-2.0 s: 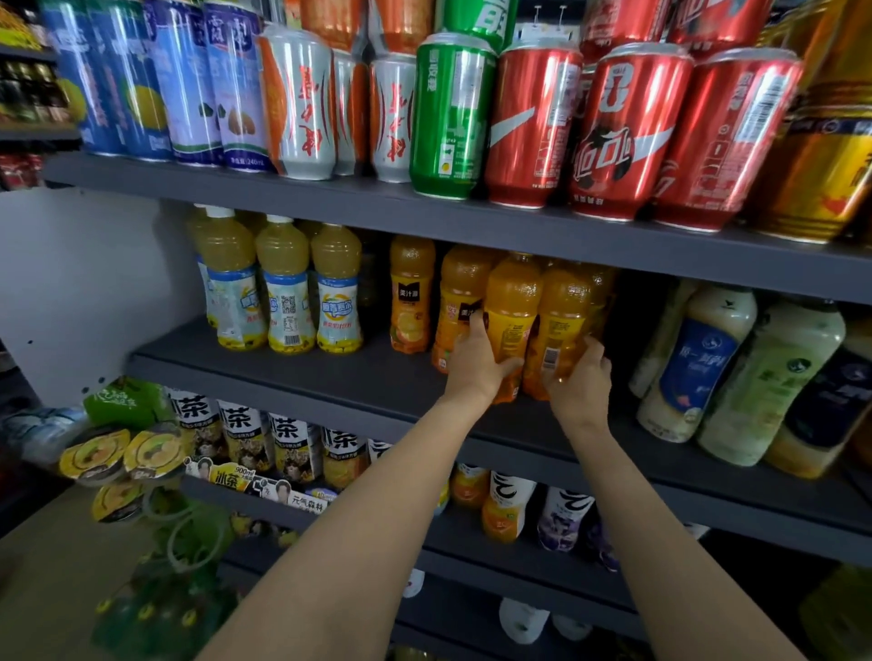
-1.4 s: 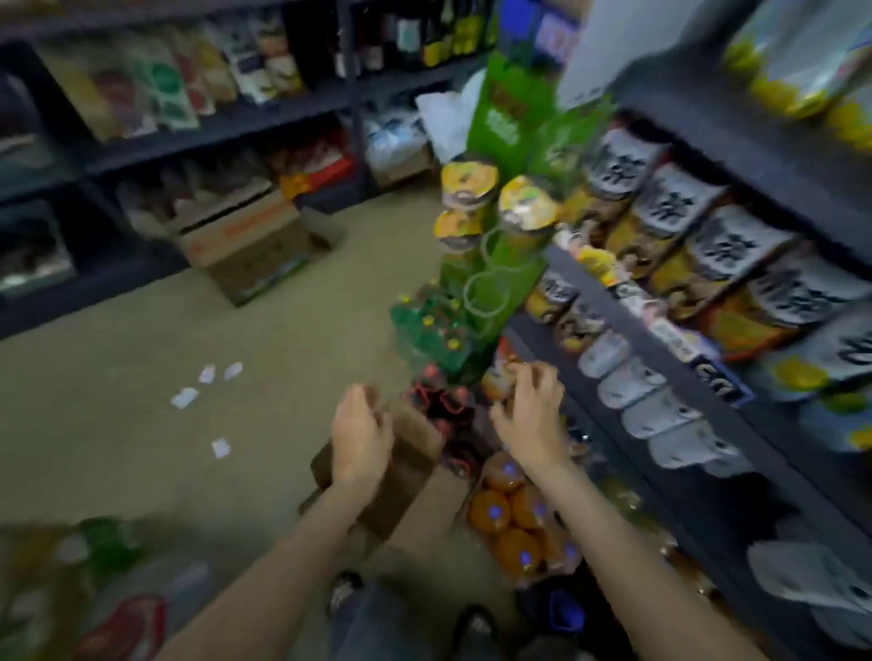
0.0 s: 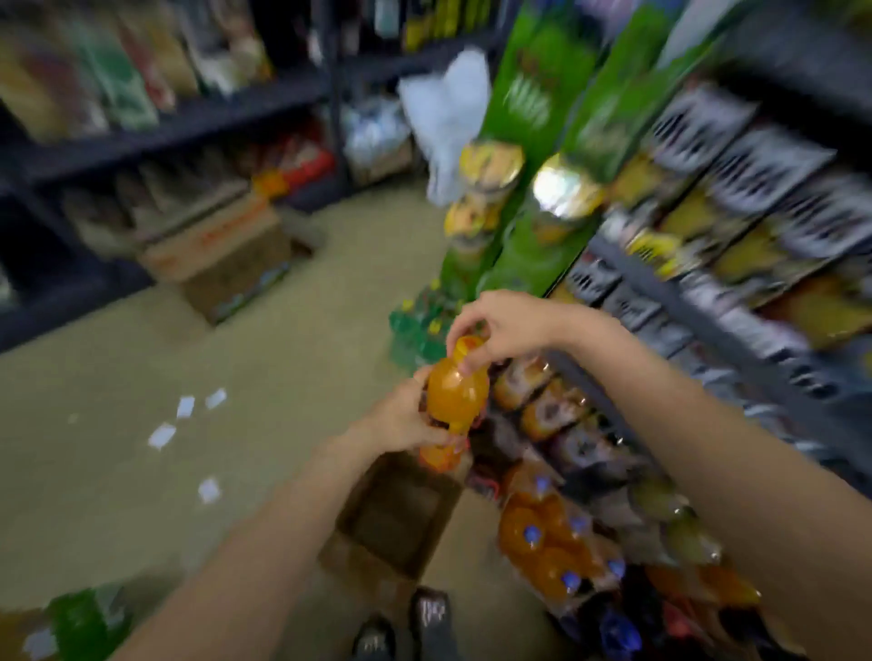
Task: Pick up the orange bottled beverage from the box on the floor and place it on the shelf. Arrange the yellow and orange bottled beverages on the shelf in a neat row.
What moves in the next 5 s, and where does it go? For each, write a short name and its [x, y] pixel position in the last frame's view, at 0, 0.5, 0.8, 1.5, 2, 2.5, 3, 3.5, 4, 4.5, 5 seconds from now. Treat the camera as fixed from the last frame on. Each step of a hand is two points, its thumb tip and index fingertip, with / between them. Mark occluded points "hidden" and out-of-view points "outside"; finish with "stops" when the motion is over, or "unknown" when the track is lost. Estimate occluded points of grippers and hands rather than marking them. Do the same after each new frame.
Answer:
orange juice bottle: [454, 402] outside hidden outside outside stops
left hand: [458, 452]/[441, 383] outside unknown
right hand: [457, 371]/[451, 356] outside unknown

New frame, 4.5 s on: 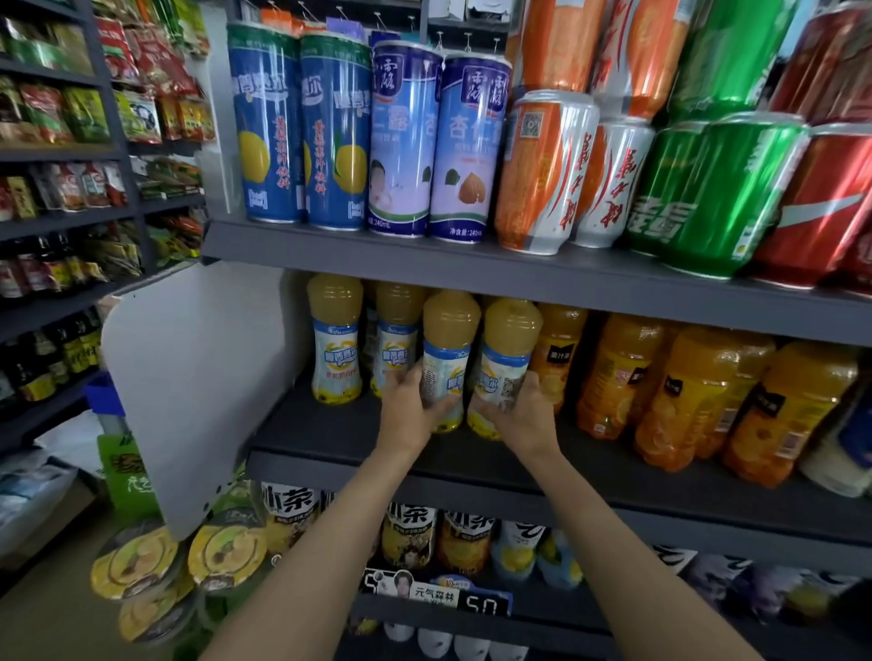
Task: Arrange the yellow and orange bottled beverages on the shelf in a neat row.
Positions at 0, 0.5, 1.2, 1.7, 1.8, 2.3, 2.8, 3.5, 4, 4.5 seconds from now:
yellow drink bottle with blue-white label: [335, 339] [335, 339] [335, 336] [330, 335] [330, 335] [318, 355] [302, 351] [303, 353] [303, 351] [369, 353]
yellow drink bottle with blue-white label: [395, 338] [395, 338] [395, 338] [383, 332] [375, 335] [306, 331] stops
yellow drink bottle with blue-white label: hidden hidden hidden hidden hidden [372, 323] [380, 321] [394, 330] [392, 331] [402, 330]
left hand: [457, 393]/[430, 359] [452, 395]/[437, 358] [347, 372]/[318, 347] [343, 356]/[319, 334] [343, 354]/[319, 330] [336, 378]/[311, 354] [315, 373]/[286, 343] [314, 377]/[286, 349] [316, 376]/[289, 347] [375, 376]/[358, 343]
right hand: [476, 401]/[508, 378] [494, 407]/[511, 376] [395, 392]/[418, 341] [379, 368]/[408, 352] [370, 374]/[401, 358] [353, 396]/[364, 375] [370, 351]/[394, 342] [377, 367]/[418, 357] [374, 382]/[406, 362] [431, 395]/[467, 370]

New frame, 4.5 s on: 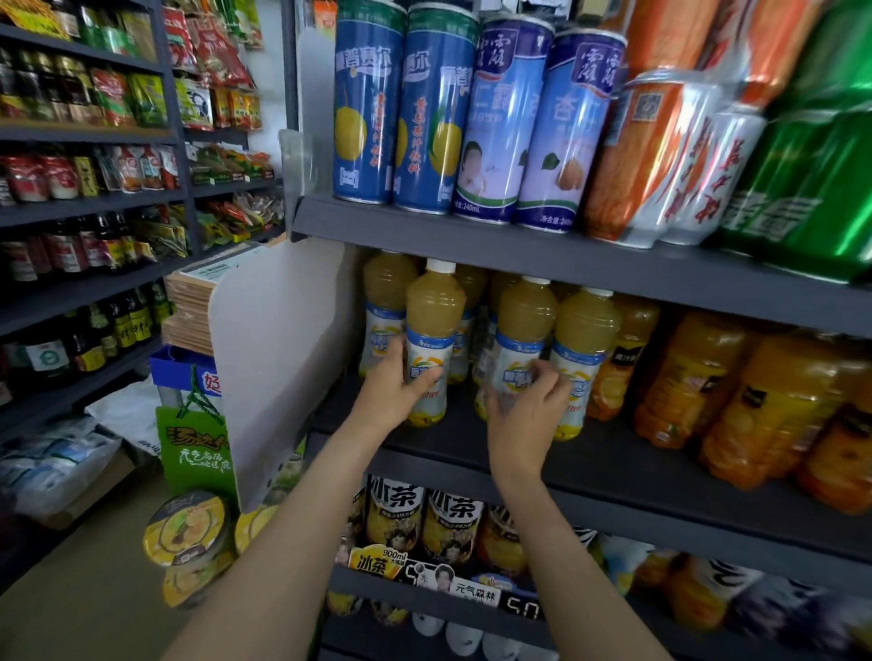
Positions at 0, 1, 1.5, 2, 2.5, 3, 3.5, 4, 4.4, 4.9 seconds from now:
yellow drink bottle with blue-white label: [432, 342] [453, 342] stops
yellow drink bottle with blue-white label: [386, 313] [388, 319] [359, 323] [344, 331] [346, 334] [374, 334] [392, 332] stops
yellow drink bottle with blue-white label: hidden hidden hidden [396, 302] [393, 315] [407, 315] hidden hidden hidden hidden
left hand: [439, 365]/[421, 331] [405, 356]/[360, 332] [373, 355]/[343, 344] [361, 368]/[329, 347] [359, 373]/[329, 348] [392, 372]/[370, 343] [405, 377]/[369, 343] [401, 394]/[367, 347] [402, 388]/[362, 357] [452, 392]/[418, 361]
right hand: [491, 389]/[531, 366] [473, 378]/[509, 356] [383, 385]/[399, 345] [380, 322]/[400, 320] [376, 355]/[407, 340] [436, 382]/[451, 354] [433, 390]/[471, 368] [422, 391]/[464, 387] [474, 390]/[508, 380] [476, 392]/[519, 400]

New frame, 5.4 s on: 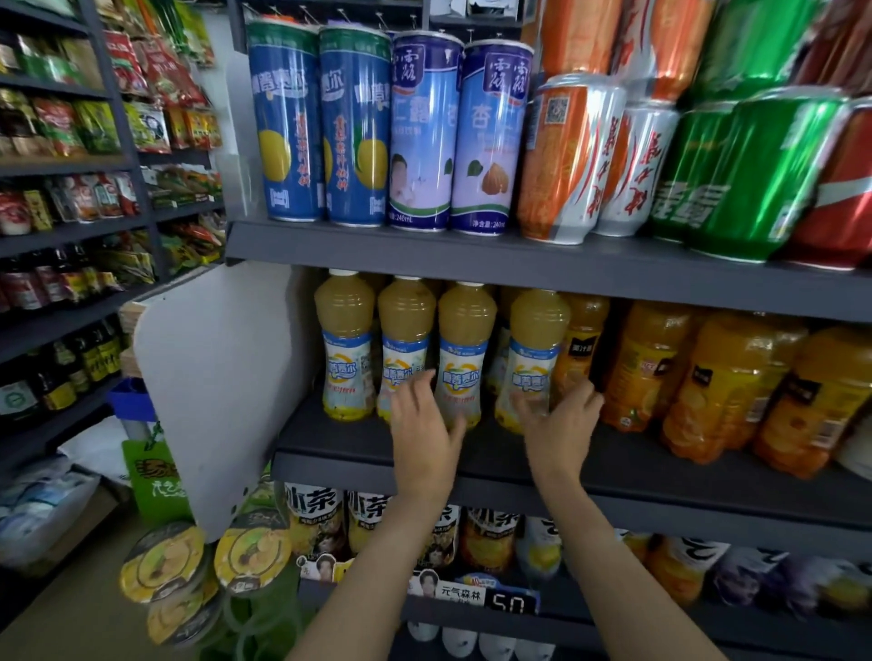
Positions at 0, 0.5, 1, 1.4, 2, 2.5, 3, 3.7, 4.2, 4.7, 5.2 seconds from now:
orange juice bottle: [580, 343] [580, 343] [580, 343] [580, 343] [575, 350] [581, 354] [592, 352] [579, 350] [585, 349] [620, 350] [663, 351]
orange juice bottle: [644, 365] [644, 365] [644, 365] [644, 365] [644, 365] [644, 365] [650, 366] [626, 362] [620, 367] [601, 371] [598, 370]
yellow drink bottle with blue-white label: [531, 361] [521, 361] [523, 362] [527, 365] [547, 363] [595, 363] [666, 370] stops
left hand: [458, 408]/[429, 372] [469, 407]/[434, 368] [464, 409]/[433, 367] [463, 409]/[435, 370] [533, 414]/[494, 377] [541, 398]/[505, 374] [606, 407]/[576, 368] [570, 388]/[548, 360] [576, 386]/[558, 354] [624, 414]/[585, 379] [616, 423]/[579, 383]
right hand: [513, 390]/[562, 385] [484, 412]/[526, 402] [486, 414]/[529, 403] [486, 414]/[532, 404] [549, 384]/[586, 367] [561, 395]/[598, 373] [656, 407]/[692, 368] [612, 411]/[654, 387] [598, 413]/[641, 395] [600, 431]/[622, 404] [613, 444]/[639, 404]

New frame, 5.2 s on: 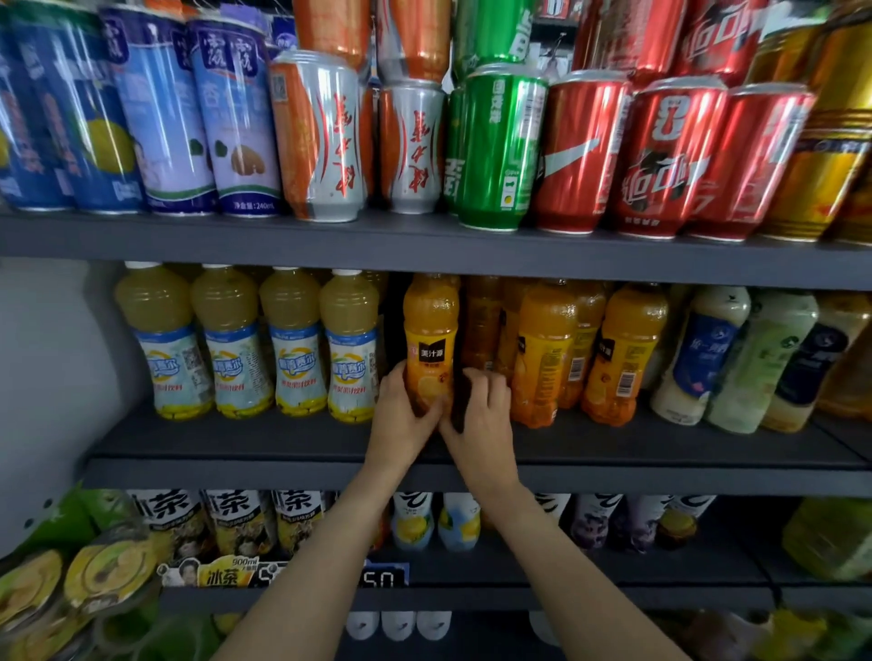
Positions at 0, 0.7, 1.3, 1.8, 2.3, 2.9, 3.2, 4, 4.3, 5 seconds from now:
orange juice bottle: [542, 353] [476, 364] [380, 367] [380, 366] [380, 364] [380, 363] [380, 363] [494, 355] [485, 351] [490, 348]
left hand: [446, 393]/[417, 359] [459, 392]/[424, 360] [417, 364]/[360, 335] [413, 365]/[359, 336] [413, 364]/[359, 332] [413, 365]/[358, 332] [414, 364]/[360, 332] [524, 364]/[472, 330] [447, 397]/[402, 363] [447, 398]/[410, 372]
right hand: [442, 413]/[462, 373] [458, 411]/[480, 366] [463, 375]/[481, 326] [465, 375]/[491, 331] [475, 351]/[492, 335] [461, 355]/[489, 351] [461, 358]/[491, 352] [472, 430]/[486, 382] [466, 410]/[490, 380] [454, 382]/[511, 353]

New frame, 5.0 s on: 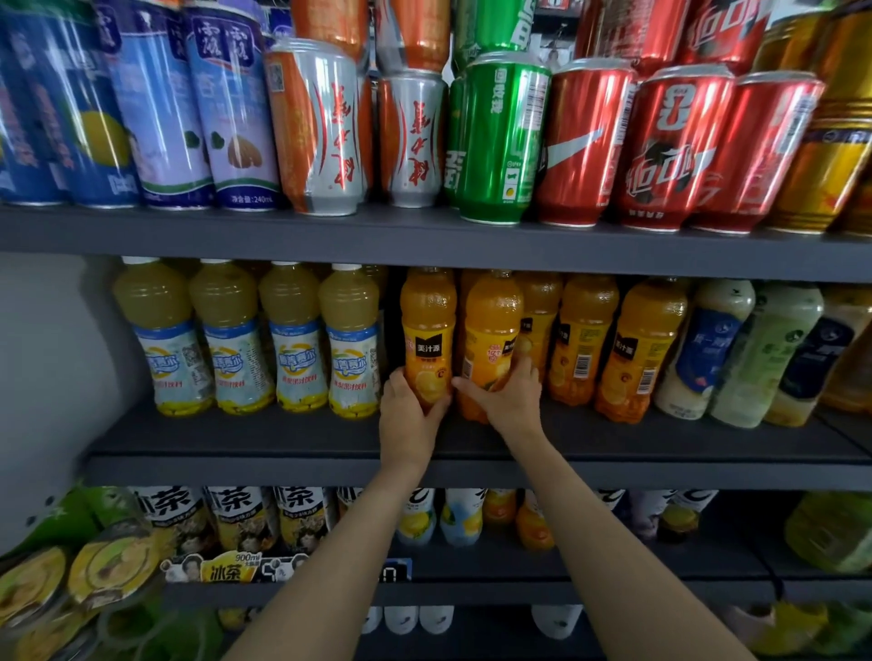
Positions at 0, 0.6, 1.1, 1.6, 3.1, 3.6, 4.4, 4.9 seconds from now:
orange juice bottle: [582, 339] [582, 339] [582, 339] [582, 339] [541, 346] [540, 351] [544, 349] [536, 343]
right hand: [455, 377]/[512, 348] [466, 402]/[494, 355] [457, 398]/[494, 360] [457, 391]/[497, 358] [521, 389]/[537, 379] [523, 394]/[536, 360] [510, 390]/[557, 356] [521, 385]/[553, 360]

